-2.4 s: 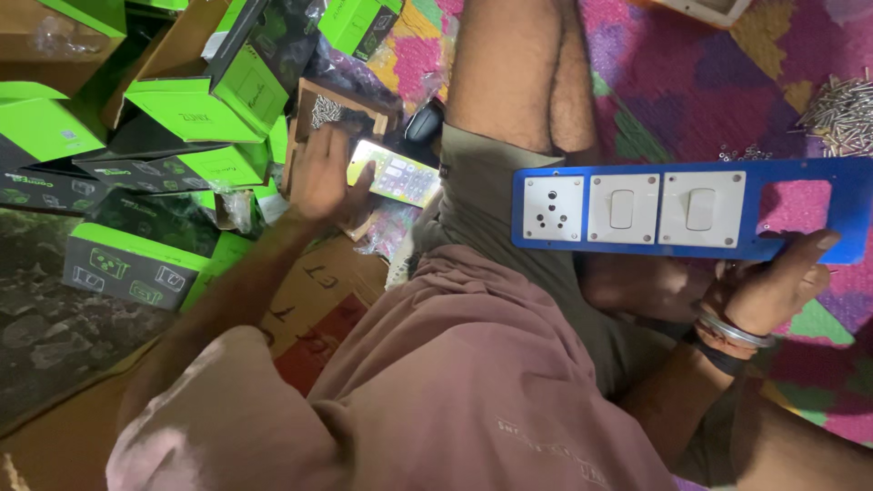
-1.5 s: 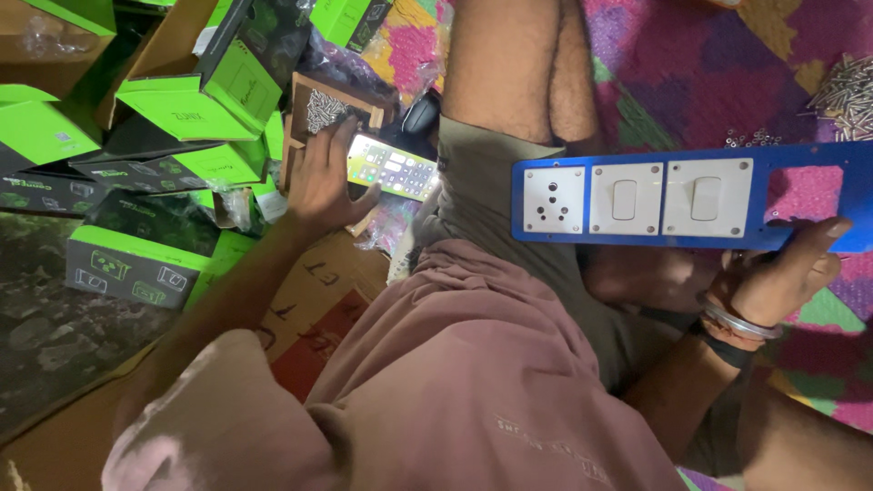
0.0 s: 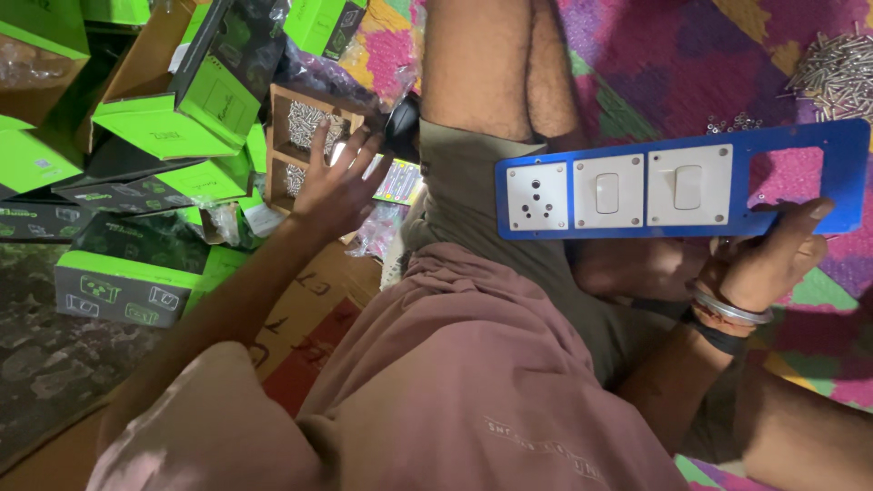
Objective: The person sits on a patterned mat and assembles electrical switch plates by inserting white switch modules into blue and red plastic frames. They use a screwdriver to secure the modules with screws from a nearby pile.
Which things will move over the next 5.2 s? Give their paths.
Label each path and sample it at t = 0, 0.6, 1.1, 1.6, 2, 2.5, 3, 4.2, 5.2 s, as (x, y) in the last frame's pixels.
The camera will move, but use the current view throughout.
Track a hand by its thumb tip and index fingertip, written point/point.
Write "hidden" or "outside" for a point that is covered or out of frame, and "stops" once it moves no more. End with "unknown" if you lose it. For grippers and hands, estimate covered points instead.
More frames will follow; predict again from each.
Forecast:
blue switch plate with white modules: (679, 184) (679, 184) (679, 184) (677, 184) (675, 186) (647, 189) (664, 187) (655, 122) (657, 119)
smartphone: (383, 176) (383, 176) (383, 176) (385, 164) (386, 159) hidden hidden hidden hidden
left hand: (369, 209)/(385, 157) (351, 192)/(380, 149) (360, 178)/(387, 149) (404, 188)/(409, 183) (405, 190)/(416, 183) (379, 197)/(389, 195) (629, 238)/(690, 119) (629, 153)/(653, 58) (614, 164)/(647, 63)
right hand: (827, 209)/(759, 250) (826, 210)/(752, 249) (824, 208)/(752, 251) (819, 206)/(755, 245) (819, 207)/(751, 247) (798, 208)/(747, 235) (814, 217)/(748, 233) (749, 165)/(764, 161) (710, 156)/(719, 146)

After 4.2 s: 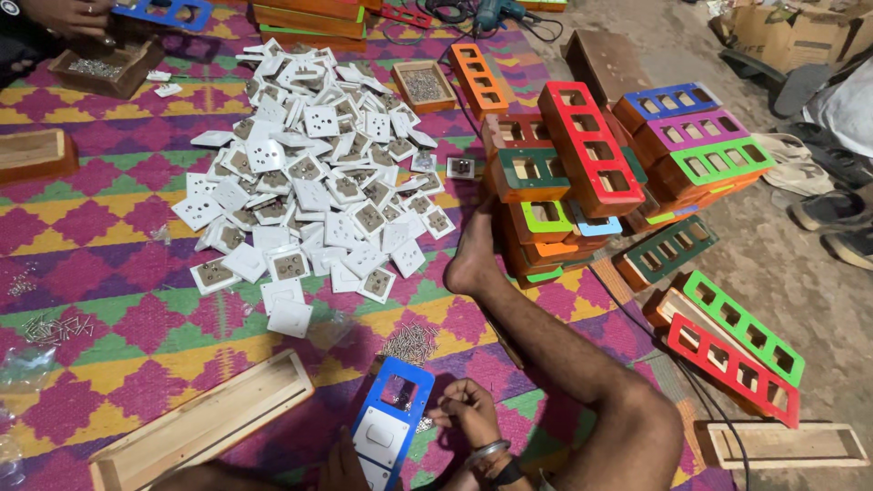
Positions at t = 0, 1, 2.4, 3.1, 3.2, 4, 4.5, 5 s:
blue switch plate with white modules: (383, 434) (380, 434) (401, 382) (374, 361) (373, 359) (385, 365) (411, 380) (408, 378)
left hand: (394, 461)/(343, 416) (392, 478)/(340, 423) (409, 429)/(375, 361) (394, 407)/(341, 352) (393, 403)/(340, 351) (398, 410)/(356, 351) (418, 427)/(391, 356) (416, 428)/(390, 357)
right hand: (443, 396)/(445, 388) (423, 415)/(421, 407) (425, 389)/(421, 381) (410, 392)/(424, 380) (405, 404)/(419, 384) (434, 342)/(432, 342) (405, 353)/(403, 351) (407, 354)/(415, 347)

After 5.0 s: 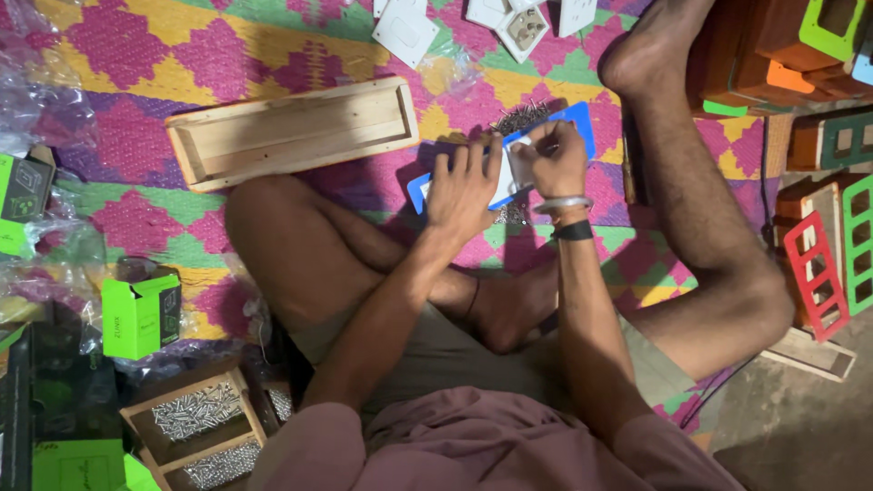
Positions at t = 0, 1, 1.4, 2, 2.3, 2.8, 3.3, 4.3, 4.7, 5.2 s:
screwdriver with amber handle: (628, 172) (628, 172) (628, 172) (628, 172) (628, 172) (628, 172) (628, 172) (618, 166) (526, 187) (524, 185)
left hand: (487, 214)/(493, 133) (501, 219)/(485, 134) (492, 155)/(478, 155) (487, 159)/(489, 153) (483, 161)/(482, 156) (482, 166)/(482, 159) (483, 168)/(480, 166) (484, 213)/(471, 126) (484, 211)/(484, 126) (484, 216)/(485, 131)
right hand: (514, 137)/(528, 133) (576, 151)/(568, 169) (555, 160)/(536, 180) (559, 161)/(536, 178) (555, 166)/(537, 186) (558, 168)/(543, 191) (560, 175)/(544, 194) (611, 165)/(622, 152) (521, 185)/(520, 170) (519, 190)/(518, 174)

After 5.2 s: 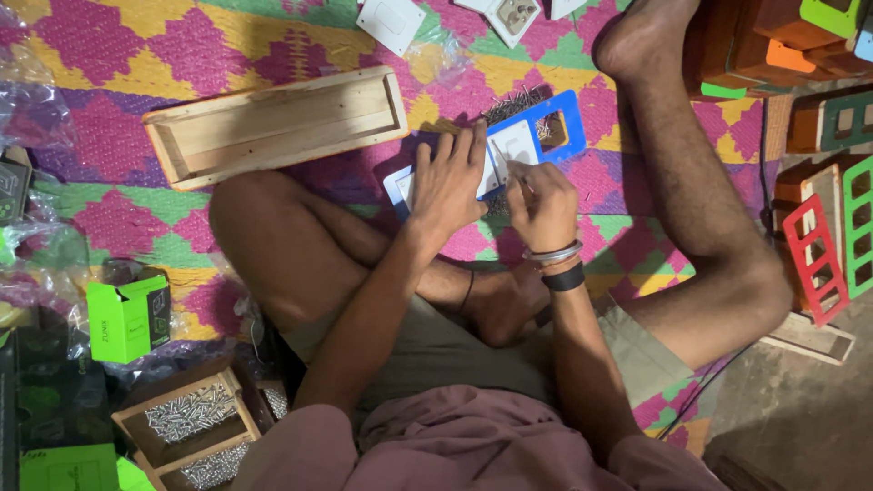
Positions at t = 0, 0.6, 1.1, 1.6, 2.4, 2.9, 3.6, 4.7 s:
blue switch plate with white modules: (487, 157) (485, 159) (513, 139) (523, 157) (502, 179) (433, 129) (459, 138) (478, 149)
screwdriver with amber handle: (517, 175) (516, 170) (603, 191) (608, 189) (617, 186) stops
left hand: (478, 207)/(477, 119) (469, 201)/(482, 126) (493, 197)/(479, 107) (509, 216)/(536, 144) (488, 214)/(510, 139) (397, 139)/(447, 95) (408, 150)/(477, 115) (449, 163)/(504, 141)
right hand: (513, 180)/(511, 164) (508, 175)/(514, 168) (601, 187)/(609, 184) (601, 154)/(582, 169) (584, 105)/(565, 130) (527, 165)/(533, 158) (500, 183)/(501, 181) (533, 130)/(525, 130)

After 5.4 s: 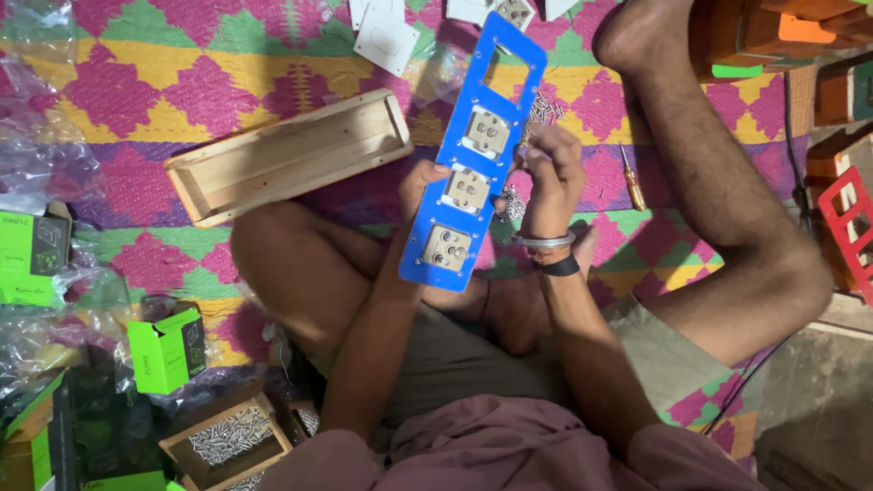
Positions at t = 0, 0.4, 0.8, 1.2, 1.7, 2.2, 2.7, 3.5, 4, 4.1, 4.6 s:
blue switch plate with white modules: (475, 153) (473, 150) (470, 152) (467, 148) (475, 150) (483, 154) (494, 167) (493, 167) (495, 170) (499, 174) (499, 164)
left hand: (438, 168)/(490, 145) (435, 170)/(492, 143) (436, 164)/(501, 135) (430, 167)/(490, 135) (447, 170)/(496, 146) (462, 169)/(504, 147) (480, 185)/(495, 121) (490, 186)/(500, 111) (493, 194)/(502, 121) (495, 195)/(505, 125) (477, 180)/(493, 131)
right hand: (530, 159)/(524, 139) (531, 164)/(523, 135) (550, 166)/(538, 154) (511, 185)/(511, 172) (502, 187)/(509, 179) (520, 176)/(518, 171) (524, 113)/(523, 113) (527, 114)/(528, 117) (536, 106)/(547, 113) (541, 105)/(552, 112) (588, 88)/(590, 100)

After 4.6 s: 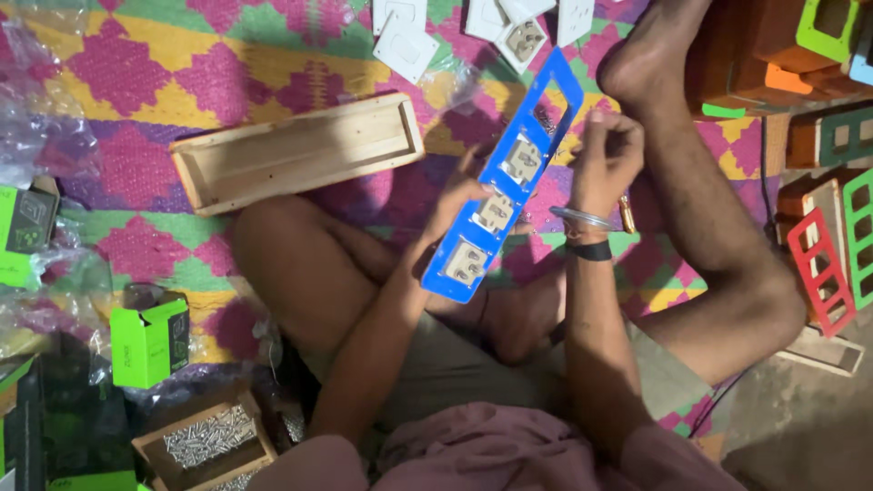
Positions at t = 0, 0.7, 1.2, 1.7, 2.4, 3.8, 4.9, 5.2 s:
blue switch plate with white modules: (505, 177) (522, 169) (518, 162) (516, 158) (465, 133) (504, 142) stops
left hand: (483, 191)/(500, 145) (466, 192)/(516, 182) (460, 199)/(510, 185) (454, 185)/(517, 177) (408, 170)/(428, 178) (456, 180)/(504, 159) (458, 180)/(487, 152) (459, 184)/(476, 135)
right hand: (593, 113)/(593, 124) (598, 117)/(587, 147) (592, 106)/(581, 142) (587, 104)/(573, 135) (498, 204)/(501, 189) (542, 163)/(537, 163) (549, 155)/(541, 165) (525, 159)/(533, 159)

